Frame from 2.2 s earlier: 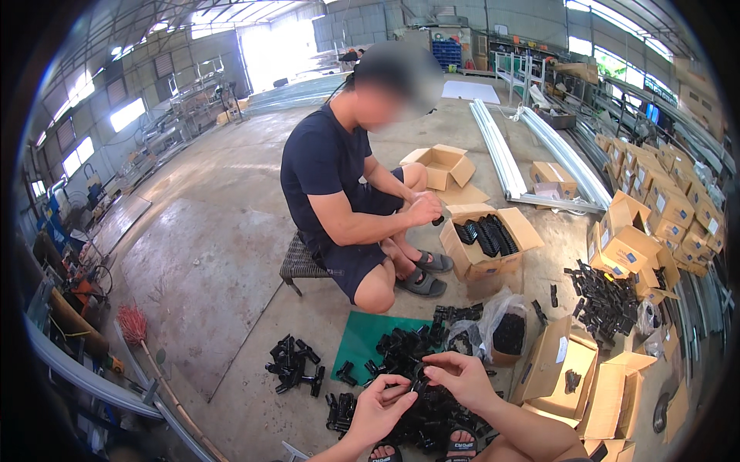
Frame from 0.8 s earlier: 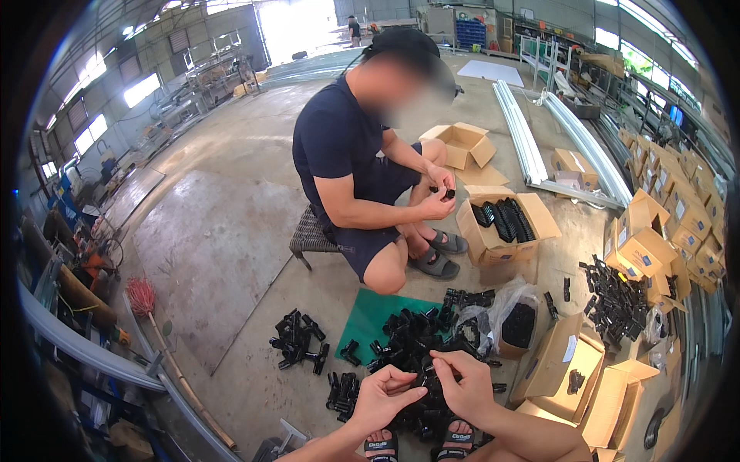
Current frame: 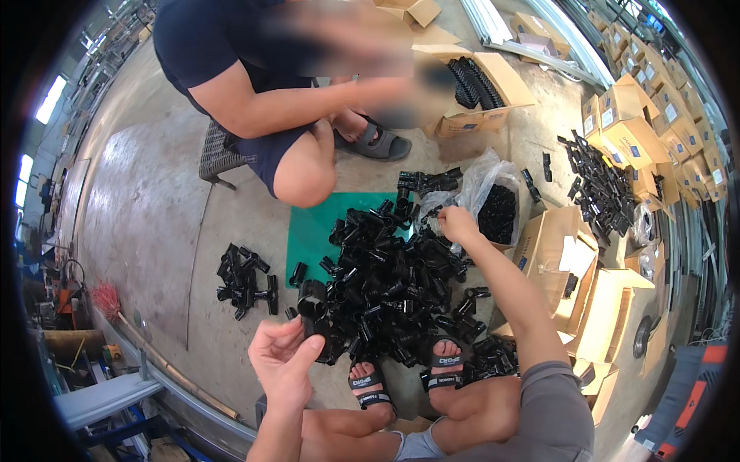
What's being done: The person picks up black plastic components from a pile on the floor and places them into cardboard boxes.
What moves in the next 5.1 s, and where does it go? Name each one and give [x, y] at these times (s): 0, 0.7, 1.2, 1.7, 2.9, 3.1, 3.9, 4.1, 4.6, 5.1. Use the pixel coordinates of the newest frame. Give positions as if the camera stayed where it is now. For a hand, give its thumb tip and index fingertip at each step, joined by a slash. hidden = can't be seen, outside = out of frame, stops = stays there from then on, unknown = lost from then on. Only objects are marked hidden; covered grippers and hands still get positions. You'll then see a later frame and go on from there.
black pipe joint connector: [310, 307] [326, 291] [330, 292] [354, 336] [348, 301] [346, 304] [347, 320] [352, 317] [354, 320] [362, 320]
left hand: [319, 339]/[295, 327] [330, 305]/[315, 293] [332, 316]/[314, 305] [354, 345]/[337, 331] [353, 332]/[332, 321] [352, 333]/[331, 322] [351, 343]/[332, 329] [354, 347]/[334, 332] [357, 345]/[335, 333] [363, 347]/[346, 330]
right hand: [443, 217]/[441, 217] [432, 221]/[434, 218] [460, 211]/[460, 206] [387, 360]/[383, 336] [376, 320]/[369, 299] [376, 319]/[369, 298] [377, 342]/[380, 331] [377, 334]/[378, 319] [378, 339]/[383, 319] [390, 337]/[392, 321]

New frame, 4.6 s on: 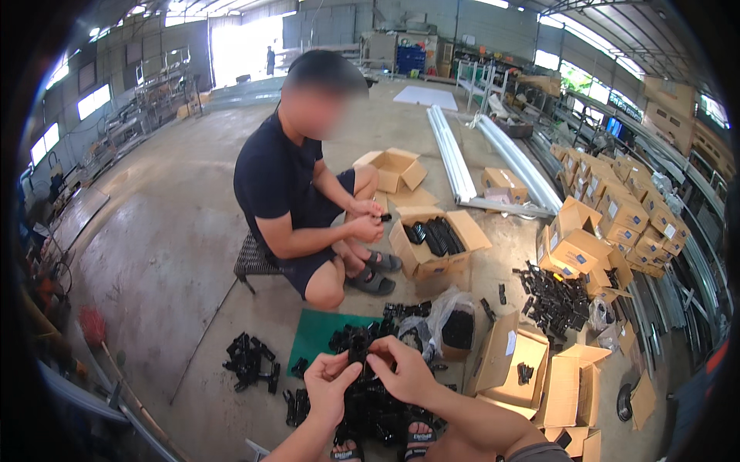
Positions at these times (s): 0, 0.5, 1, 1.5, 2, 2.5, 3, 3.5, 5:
black pipe joint connector: [358, 348] [363, 349] [350, 360] [366, 373] [442, 406] hidden hidden hidden hidden
black pipe joint connector: [525, 372] [525, 372] [525, 372] [525, 372] [525, 372] [525, 372] [524, 376] [514, 364] [374, 365]
left hand: [358, 367]/[345, 358] [361, 368]/[351, 358] [336, 360]/[343, 355] [363, 377]/[357, 367] [407, 415]/[406, 384] [331, 407]/[334, 390] [308, 426]/[304, 410] [358, 426]/[352, 399] [381, 378]/[379, 360]
right hand: [371, 356]/[374, 347] [378, 356]/[379, 352] [383, 355]/[382, 343] [373, 353]/[369, 352] [447, 383]/[444, 392] [519, 395]/[519, 396] [520, 388]/[520, 387] [517, 369]/[516, 371] [385, 353]/[378, 349]

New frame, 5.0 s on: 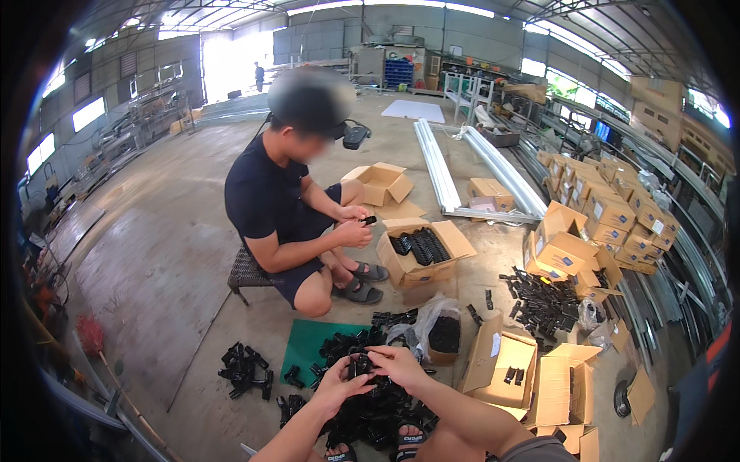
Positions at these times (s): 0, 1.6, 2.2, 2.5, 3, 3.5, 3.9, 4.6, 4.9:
black pipe joint connector: [360, 365] [370, 378] [375, 379] [373, 379] [371, 381] [368, 386] [370, 386] [342, 373] [332, 372]
left hand: [367, 377]/[365, 361] [379, 397]/[368, 360] [383, 395]/[375, 359] [382, 394]/[373, 359] [381, 396]/[374, 360] [375, 404]/[373, 364] [374, 404]/[364, 368] [343, 396]/[333, 365] [334, 398]/[325, 371]
right hand: [371, 355]/[365, 351] [366, 366]/[364, 363] [373, 366]/[372, 363] [372, 366]/[371, 363] [372, 368]/[370, 365] [369, 372]/[368, 369] [367, 376]/[362, 372] [454, 335]/[454, 337] [439, 340]/[442, 338]

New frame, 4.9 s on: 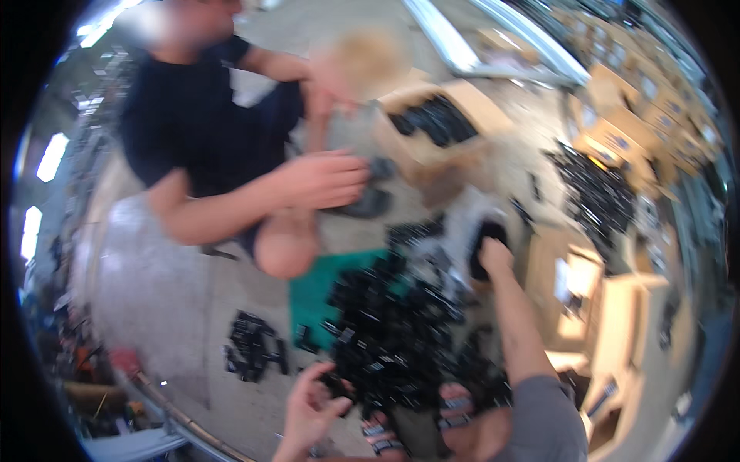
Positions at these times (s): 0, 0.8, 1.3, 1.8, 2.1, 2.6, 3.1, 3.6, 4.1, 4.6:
black pipe joint connector: [335, 386] [365, 385] [373, 397] [386, 415] [391, 411] [390, 411] [370, 400] [363, 393] [341, 390] [338, 380]
small black bolt: hidden [447, 289] [398, 436] hidden hidden hidden hidden hidden hidden hidden
left hand: [349, 403]/[330, 364] [382, 401]/[370, 363] [393, 415]/[368, 365] [396, 429]/[373, 377] [394, 421]/[380, 376] [394, 424]/[380, 380] [380, 419]/[361, 377] [374, 411]/[349, 391] [350, 397]/[339, 379] [343, 403]/[330, 384]
right hand: [483, 250]/[486, 246] [461, 297]/[454, 288] [412, 445]/[413, 431] [383, 418]/[380, 413] [392, 419]/[390, 415] [394, 415]/[390, 409] [386, 414]/[380, 410] [378, 388]/[372, 365] [406, 340]/[399, 317] [451, 269]/[451, 266]

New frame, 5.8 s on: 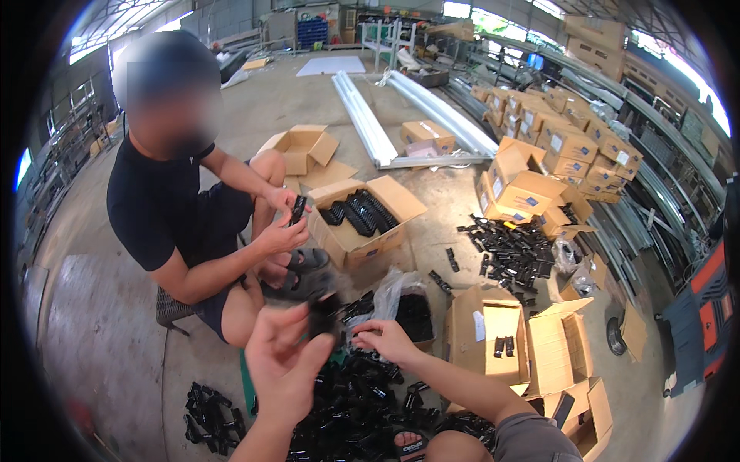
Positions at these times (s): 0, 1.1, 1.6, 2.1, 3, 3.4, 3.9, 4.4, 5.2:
black pipe joint connector: [325, 316] outside [255, 461] [294, 448] [303, 443] [298, 448] stops
small metal nut: hidden hidden [297, 442] [308, 449] [315, 443] hidden hidden hidden hidden
left hand: [329, 341]/[305, 314] outside outside [299, 461]/[287, 450] outside/[293, 452] outside/[289, 456] outside/[288, 460] outside/[289, 458] outside/[289, 452]
right hand: [361, 334]/[354, 331] [562, 224]/[549, 214] [315, 445]/[299, 435] [321, 444]/[314, 439] [323, 445]/[314, 437] [317, 447]/[312, 440] [314, 455]/[319, 450] [314, 453]/[323, 450] [315, 452]/[326, 450]

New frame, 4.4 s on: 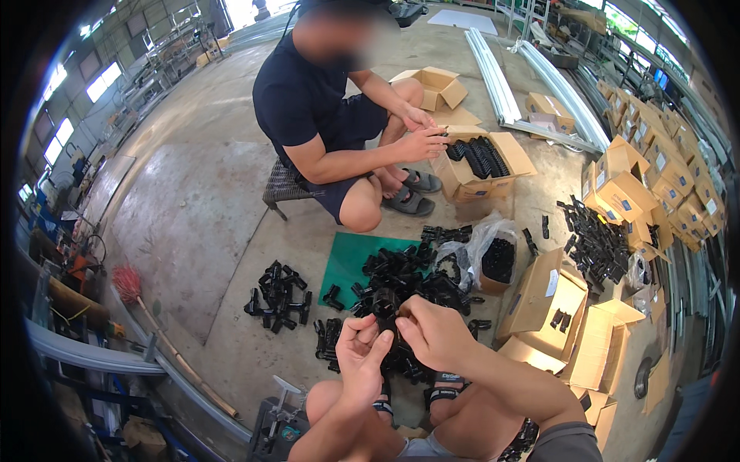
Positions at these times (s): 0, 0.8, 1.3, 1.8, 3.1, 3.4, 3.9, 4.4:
black pipe joint connector: [385, 312] [384, 317] [401, 326] [492, 331] hidden hidden hidden hidden
pair of black connector halves: [561, 320] [561, 320] [561, 320] [561, 320] [542, 333] [544, 332] [516, 292] [430, 301]
left hand: [389, 335]/[373, 320] [386, 332]/[373, 317] [388, 333]/[397, 322] [412, 354]/[389, 311] [374, 347]/[366, 320] [383, 357]/[379, 328] [420, 344]/[424, 332] [399, 304]/[421, 303]
right hand: [402, 318]/[409, 320] [403, 318]/[409, 323] [417, 297]/[415, 299] [494, 312]/[496, 312] [542, 335]/[557, 327] [544, 333]/[549, 329] [518, 312]/[520, 280] [436, 312]/[420, 291]

